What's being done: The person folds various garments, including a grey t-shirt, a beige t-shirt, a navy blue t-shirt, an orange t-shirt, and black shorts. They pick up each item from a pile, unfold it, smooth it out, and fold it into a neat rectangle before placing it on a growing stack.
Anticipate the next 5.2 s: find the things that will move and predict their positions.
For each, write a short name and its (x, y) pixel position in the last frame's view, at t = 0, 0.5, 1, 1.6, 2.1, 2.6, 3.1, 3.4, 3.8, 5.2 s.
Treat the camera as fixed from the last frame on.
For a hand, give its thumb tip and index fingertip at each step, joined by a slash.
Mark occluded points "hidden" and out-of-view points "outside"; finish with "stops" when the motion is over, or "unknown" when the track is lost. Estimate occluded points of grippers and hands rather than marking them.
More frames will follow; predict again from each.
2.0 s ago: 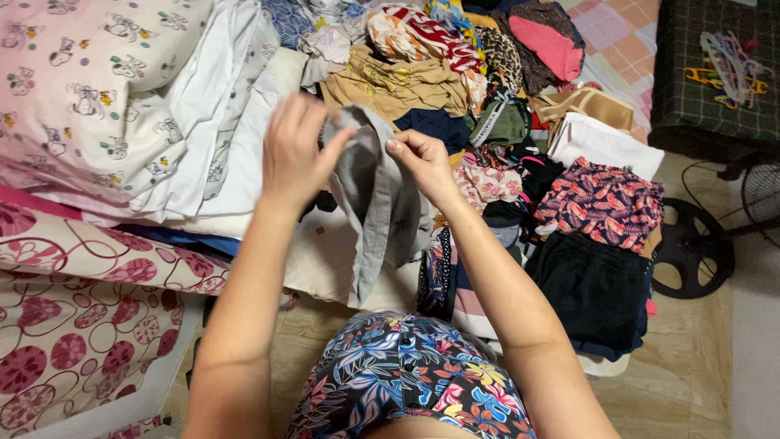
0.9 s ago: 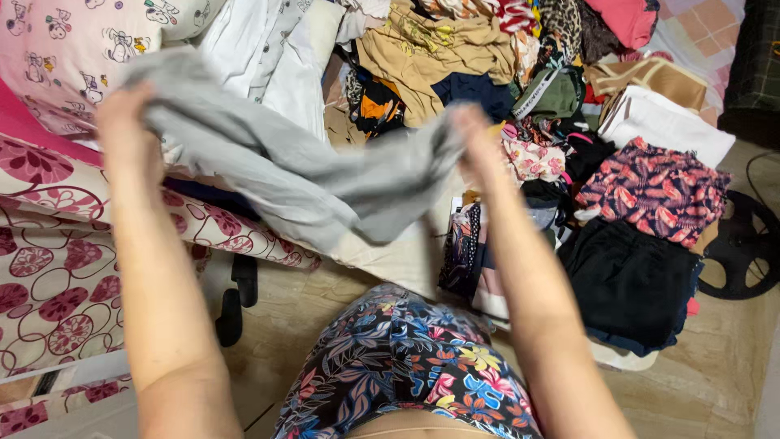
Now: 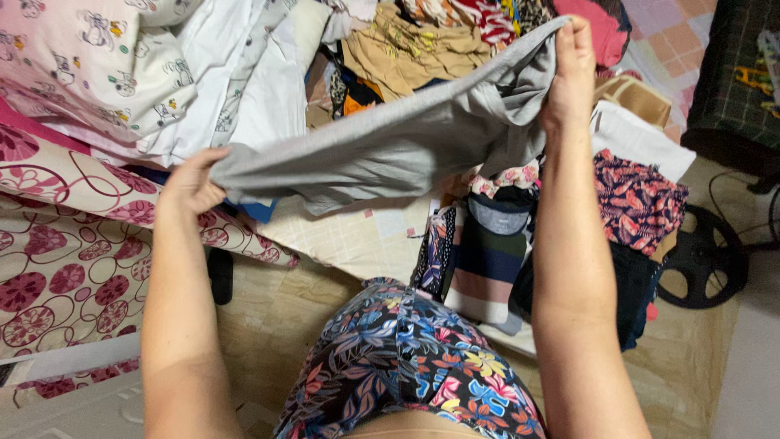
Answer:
grey t-shirt: (396, 144) (416, 157) (613, 159) (516, 280) (507, 265) (502, 263) (513, 268) (547, 284) (593, 206) (552, 209)
left hand: (225, 151)/(232, 153) (262, 69)/(257, 55) (381, 115)/(373, 101) (387, 292)/(392, 284) (447, 209)/(438, 198) (424, 199)/(414, 211) (422, 203)/(415, 207) (402, 196)/(403, 197) (432, 58)/(440, 57) (393, 232)/(387, 213)
right hand: (566, 22)/(559, 23) (634, 86)/(633, 95) outside (582, 385)/(581, 390) (614, 299)/(628, 309) (607, 296)/(610, 301) (630, 313)/(618, 319) (734, 350)/(713, 339) outside (697, 280)/(704, 275)

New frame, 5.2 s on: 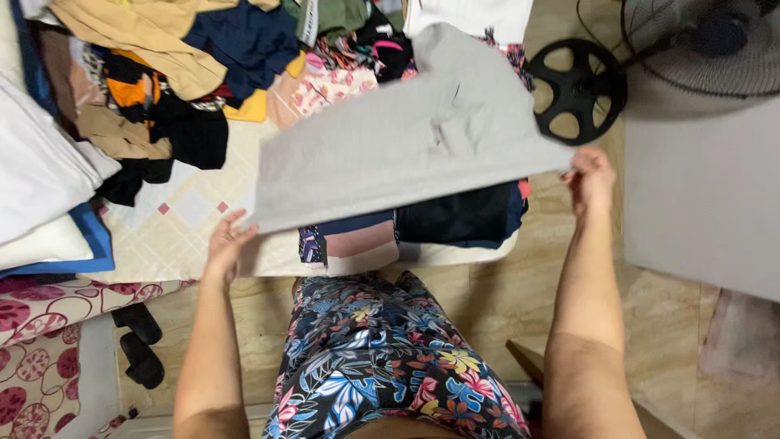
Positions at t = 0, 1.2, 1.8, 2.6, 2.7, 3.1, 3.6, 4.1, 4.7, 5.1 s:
grey t-shirt: (408, 140) (402, 142) (403, 138) (398, 133) (398, 131) (395, 141) (384, 154) (402, 170) (413, 168) (417, 183)
left hand: (255, 231)/(244, 211) (420, 158)/(413, 145) (429, 186)/(440, 179) (415, 182)/(433, 176) (415, 186)/(431, 176) (349, 132)/(353, 118) (316, 138)/(316, 130) (278, 197)/(277, 191) (434, 162)/(442, 155) (460, 161)/(473, 157)
right hand: (576, 160)/(581, 152) (450, 128)/(454, 123) (504, 177)/(500, 172) (479, 138)/(489, 134) (479, 140)/(486, 136) (461, 111)/(463, 106) (457, 59)/(464, 63) (500, 126)/(501, 126) (485, 155)/(491, 154) (487, 161)/(488, 160)

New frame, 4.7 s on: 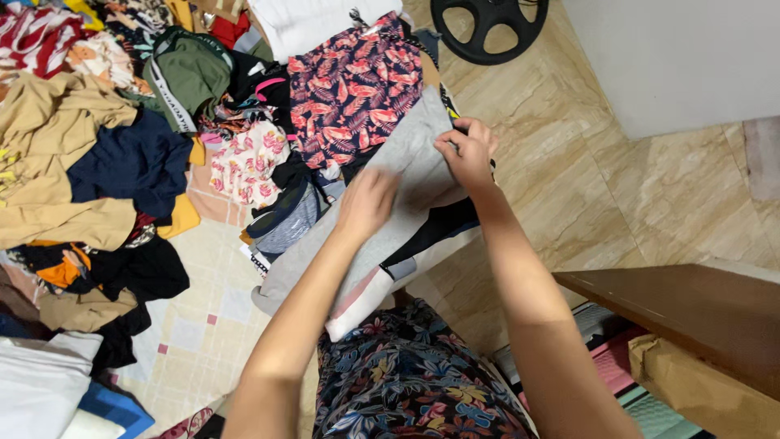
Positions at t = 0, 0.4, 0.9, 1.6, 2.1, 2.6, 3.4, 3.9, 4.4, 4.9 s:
grey t-shirt: (372, 207) (385, 214) (386, 207) (384, 210) (381, 212) (373, 205) (357, 207) (361, 206) (364, 187) (377, 200)
left hand: (389, 192)/(392, 180) (415, 165)/(426, 149) (400, 135)/(407, 136) (386, 175)/(377, 176) (392, 185)/(377, 178) (409, 213)/(396, 173) (414, 240)/(398, 182) (404, 221)/(400, 187) (351, 270)/(360, 262) (261, 279)/(276, 285)
right hand: (436, 146)/(441, 141) (441, 153)/(442, 151) (446, 154)/(445, 154) (433, 151)/(435, 144) (427, 144)/(435, 144) (417, 165)/(422, 134) (461, 130)/(457, 145) (427, 183)/(408, 182) (431, 150)/(411, 138) (455, 139)/(429, 134)

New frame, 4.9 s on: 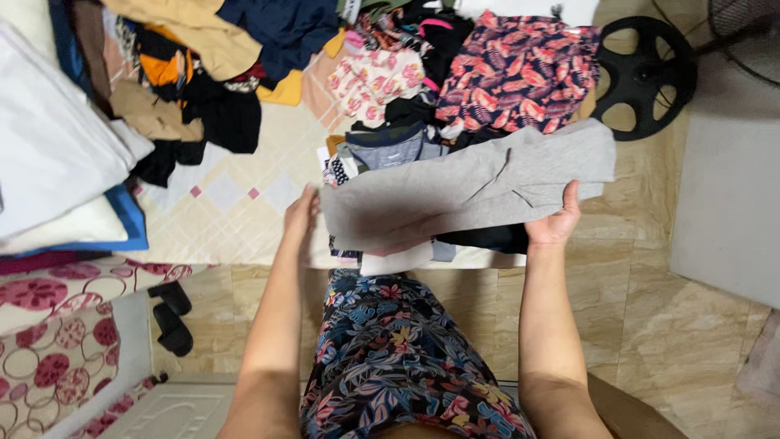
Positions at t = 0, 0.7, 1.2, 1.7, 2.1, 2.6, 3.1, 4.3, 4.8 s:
grey t-shirt: (463, 189) (459, 192) (381, 205) (358, 208) (359, 209) (409, 201) (622, 110) outside outside
beige t-shirt: (195, 22) (195, 22) (195, 22) (195, 22) (195, 22) (195, 22) (195, 22) (195, 22) outside
left hand: (310, 191)/(318, 205) (335, 209)/(337, 209) (293, 206)/(328, 204) (313, 226)/(306, 205) (299, 211)/(299, 185) (338, 193)/(344, 182) (398, 173)/(402, 157) (277, 169)/(283, 155) (195, 196)/(197, 185)
right hand: (575, 182)/(551, 163) (573, 184)/(553, 164) (368, 258)/(367, 224) (407, 190)/(433, 172) (421, 210)/(406, 199) (487, 213)/(469, 190) (647, 114)/(638, 74) (362, 85)/(355, 64) (269, 69)/(276, 73)

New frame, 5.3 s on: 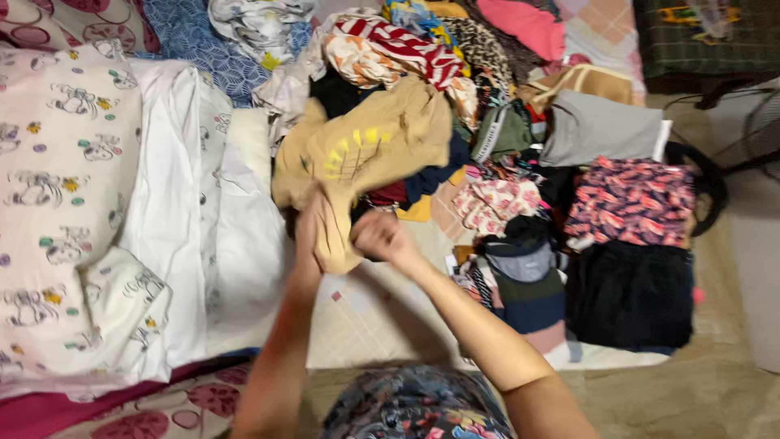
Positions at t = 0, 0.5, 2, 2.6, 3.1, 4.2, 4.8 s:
beige t-shirt: (353, 152) (311, 289) (473, 360) (560, 345) (520, 338) (525, 312) (476, 293)
left hand: (337, 210)/(330, 186) (232, 255)/(249, 215) (206, 271)/(197, 242) (309, 270)/(314, 256) (361, 296)/(363, 279) (237, 253)/(232, 239) (185, 203)/(174, 188)
right hand: (358, 245)/(356, 235) (351, 287)/(346, 256) (766, 250)/outside outside (669, 268)/(654, 250) (761, 242)/(769, 215) (702, 234)/(731, 182)

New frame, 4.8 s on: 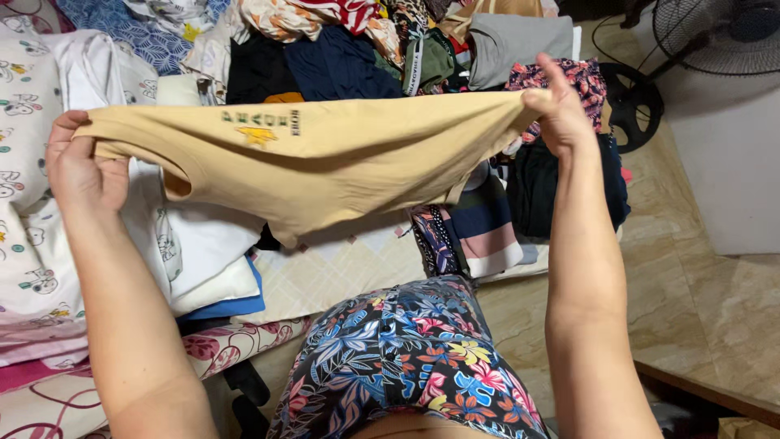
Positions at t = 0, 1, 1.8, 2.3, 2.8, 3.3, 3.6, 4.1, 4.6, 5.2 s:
beige t-shirt: (329, 159) (266, 183) (318, 240) (365, 268) (289, 208) (290, 163) (286, 135) (296, 139) (299, 186) (210, 214)
left hand: (95, 127)/(83, 113) (161, 120)/(118, 99) (202, 223)/(206, 228) (308, 287)/(276, 275) (89, 161)/(106, 152) (33, 95)/(45, 77) (82, 54)/(16, 26) (42, 93)/(57, 67) (289, 169)/(249, 80) (105, 145)/(126, 134)
right hand: (520, 98)/(536, 55) (362, 139)/(362, 118) (398, 174)/(402, 171) (458, 239)/(461, 238) (412, 183)/(417, 173) (474, 82)/(479, 83) (478, 61)/(477, 64) (497, 53)/(510, 49) (360, 96)/(345, 105) (348, 196)/(343, 189)

